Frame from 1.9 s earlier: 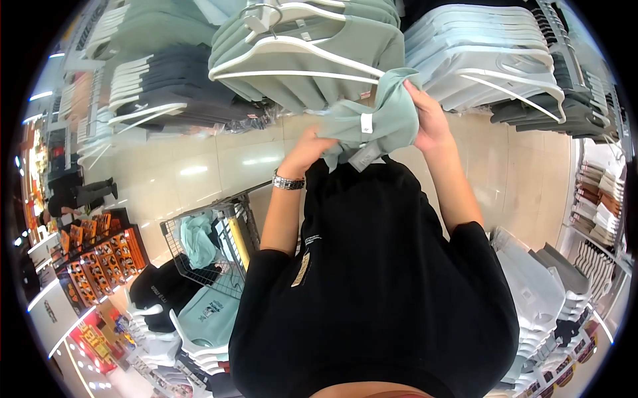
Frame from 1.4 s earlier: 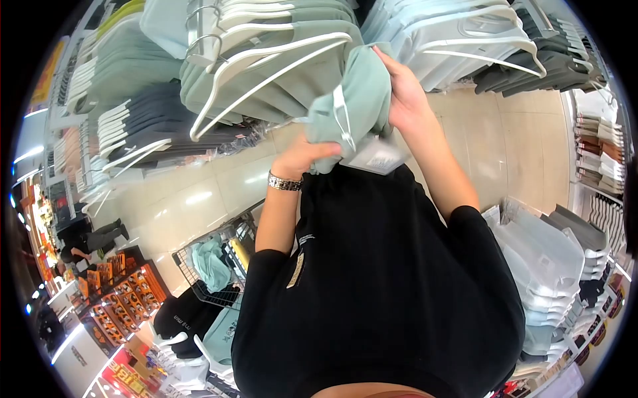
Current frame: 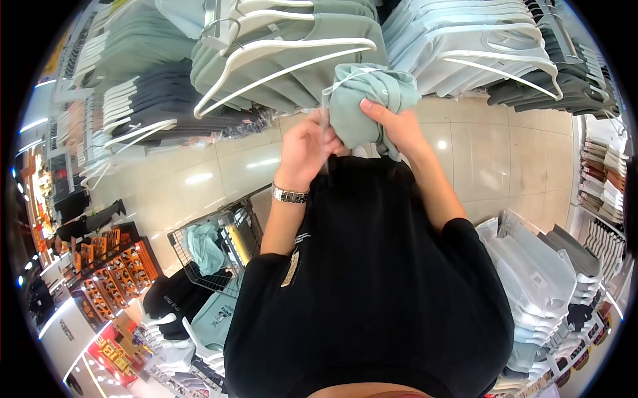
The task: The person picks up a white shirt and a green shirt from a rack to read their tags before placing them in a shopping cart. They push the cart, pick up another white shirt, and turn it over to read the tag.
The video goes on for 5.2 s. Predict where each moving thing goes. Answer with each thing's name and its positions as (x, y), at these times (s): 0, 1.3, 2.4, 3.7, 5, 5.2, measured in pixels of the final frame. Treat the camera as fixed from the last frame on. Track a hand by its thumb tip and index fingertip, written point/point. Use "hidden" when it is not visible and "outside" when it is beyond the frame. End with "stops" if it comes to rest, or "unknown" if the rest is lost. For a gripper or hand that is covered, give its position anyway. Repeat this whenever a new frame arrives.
sage green T-shirt: (367, 104) (361, 101) (366, 155) (322, 103) (313, 167) (313, 167)
left hand: (319, 113)/(333, 112) (301, 117)/(314, 112) (356, 113)/(370, 113) (221, 126)/(222, 115) (283, 166)/(286, 154) (289, 169)/(300, 151)
right hand: (366, 101)/(365, 83) (362, 116)/(363, 93) (375, 169)/(357, 154) (424, 54)/(423, 52) (339, 91)/(314, 98) (335, 91)/(316, 98)

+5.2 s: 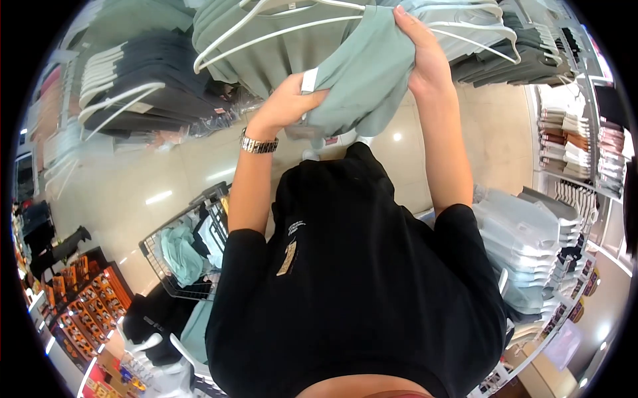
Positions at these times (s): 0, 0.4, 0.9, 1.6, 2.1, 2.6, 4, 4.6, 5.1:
sage green T-shirt: (361, 80) (337, 51) (359, 78) (322, 84) (239, 121) (205, 140) (266, 114) (283, 107) (224, 164)
left hand: (329, 89)/(333, 78) (314, 65)/(330, 48) (322, 59)/(325, 48) (264, 50)/(301, 35) (155, 139)/(174, 89) (117, 178)/(128, 141) (200, 122)/(225, 93) (230, 119)/(226, 101) (215, 71)/(217, 60)
right hand: (399, 11)/(381, 15) (392, 17)/(373, 8) (398, 58)/(385, 55) (363, 88)/(368, 81) (290, 134)/(278, 112) (333, 129)/(332, 126) (320, 139)/(303, 111) (321, 46)/(309, 48) (244, 262)/(221, 261)

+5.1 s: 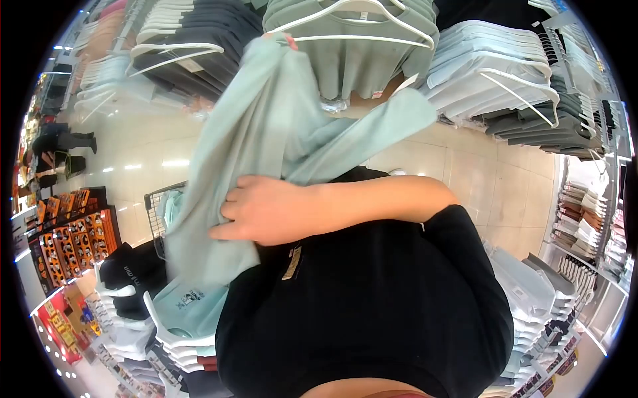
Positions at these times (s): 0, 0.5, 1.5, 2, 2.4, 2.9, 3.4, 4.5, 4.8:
sage green T-shirt: (264, 134) (286, 123) (312, 125) (349, 83) (327, 72) (323, 72) (351, 70) (333, 84) (335, 111)
left hand: (281, 50)/(285, 41) (286, 57)/(293, 53) (253, 114)/(254, 103) (265, 26)/(284, 18) outside (284, 4)/outside (214, 26)/(227, 6) (230, 46)/(242, 38) (255, 101)/(262, 92)
right hand: (253, 233)/(230, 225) (340, 88)/(331, 77) (396, 118)/(387, 103) (438, 81)/(431, 70) (413, 119)/(413, 118) (372, 114)/(359, 107) (496, 60)/(492, 51) (449, 79)/(438, 73) (429, 105)/(422, 95)

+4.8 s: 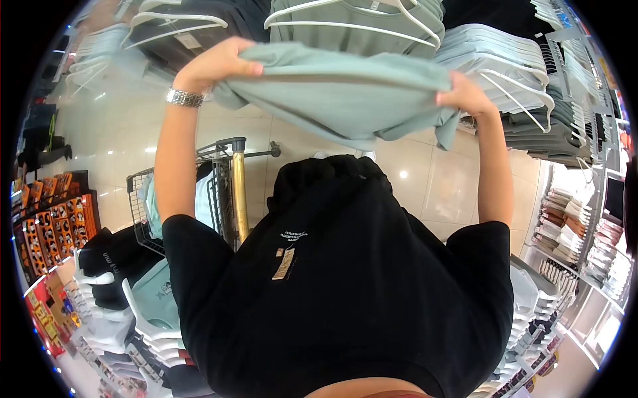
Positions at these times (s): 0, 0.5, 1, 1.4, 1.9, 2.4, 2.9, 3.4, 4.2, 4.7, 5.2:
sage green T-shirt: (344, 90) (330, 92) (310, 93) (378, 75) (405, 70) (363, 98) (330, 95) (266, 92) (126, 228) (179, 157) (179, 157)
shopping cart with yellow handle: (192, 199) (192, 199) (192, 199) (192, 199) (192, 199) (192, 199) (192, 199) (192, 199) (176, 273) (183, 260) (197, 234)
left hand: (264, 69)/(270, 63) (268, 86)/(275, 82) (255, 61)/(270, 54) (306, 110)/(304, 101) (312, 92)/(325, 80) (324, 89)/(331, 79) (328, 155)/(324, 153) (295, 179)/(291, 175) (246, 266)/(243, 270) (239, 250)/(237, 254) (252, 226)/(251, 230)
right hand: (436, 94)/(428, 85) (410, 83)/(396, 76) (378, 115)/(376, 110) (453, 30)/(425, 19) (481, 11)/outside (395, 106)/(359, 74) (332, 59)/(306, 74) (260, 58)/(235, 74) (113, 219)/(118, 219) (230, 224)/(222, 220) (251, 188)/(246, 176)

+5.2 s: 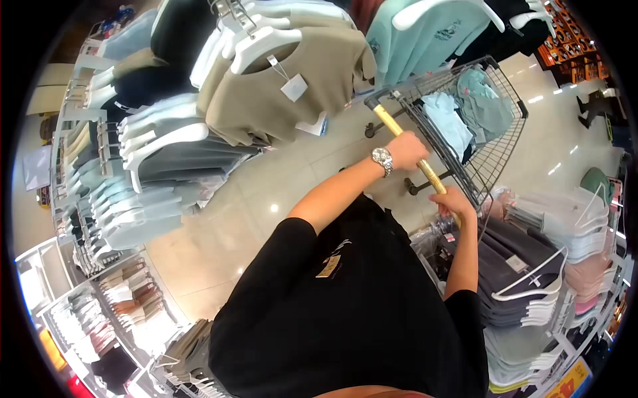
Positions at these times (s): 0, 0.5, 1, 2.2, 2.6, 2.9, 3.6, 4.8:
shopping cart with yellow handle: (461, 127) (437, 153) (379, 185) (275, 259) stops
white T-shirt: (150, 231) (150, 231) (150, 231) (150, 231) (150, 231) (144, 216) (157, 210) (172, 239)
left hand: (416, 164)/(415, 159) (376, 212)/(377, 206) (285, 217)/(287, 214) (199, 290)/(201, 292) (118, 265)/(111, 263) (110, 254)/(104, 251) (108, 247)/(103, 244) (131, 259)/(134, 252)
right hand: (431, 198)/(438, 203) (397, 242)/(406, 245) (327, 271)/(331, 272) (236, 317)/(239, 315) (212, 309)/(216, 304) (131, 249)/(129, 244) (144, 217)/(144, 212) (141, 264)/(140, 254)

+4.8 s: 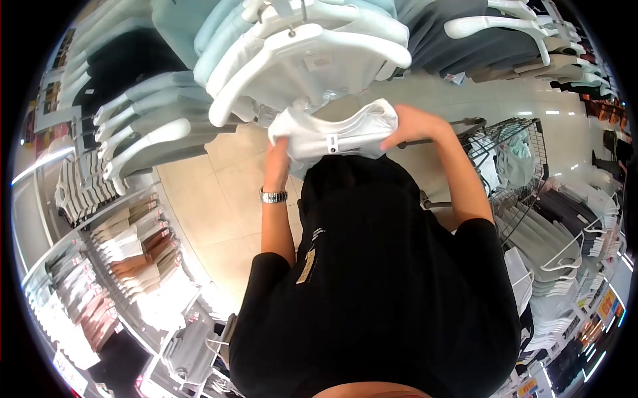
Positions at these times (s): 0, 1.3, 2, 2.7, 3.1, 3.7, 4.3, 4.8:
white T-shirt: (334, 134) (396, 92) (402, 94) (391, 103) (386, 107) (424, 99) (415, 105) (423, 103)
left hand: (286, 134)/(288, 126) (389, 124)/(386, 88) (404, 131)/(395, 88) (409, 100)/(431, 84) (391, 97)/(397, 88) (387, 131)/(389, 116) (392, 134)/(389, 106) (388, 128)/(387, 110)
right hand: (385, 133)/(375, 116) (449, 134)/(439, 86) (458, 146)/(452, 95) (440, 141)/(408, 110) (439, 120)/(415, 106) (470, 106)/(447, 85) (475, 115)/(449, 90) (490, 104)/(468, 81)

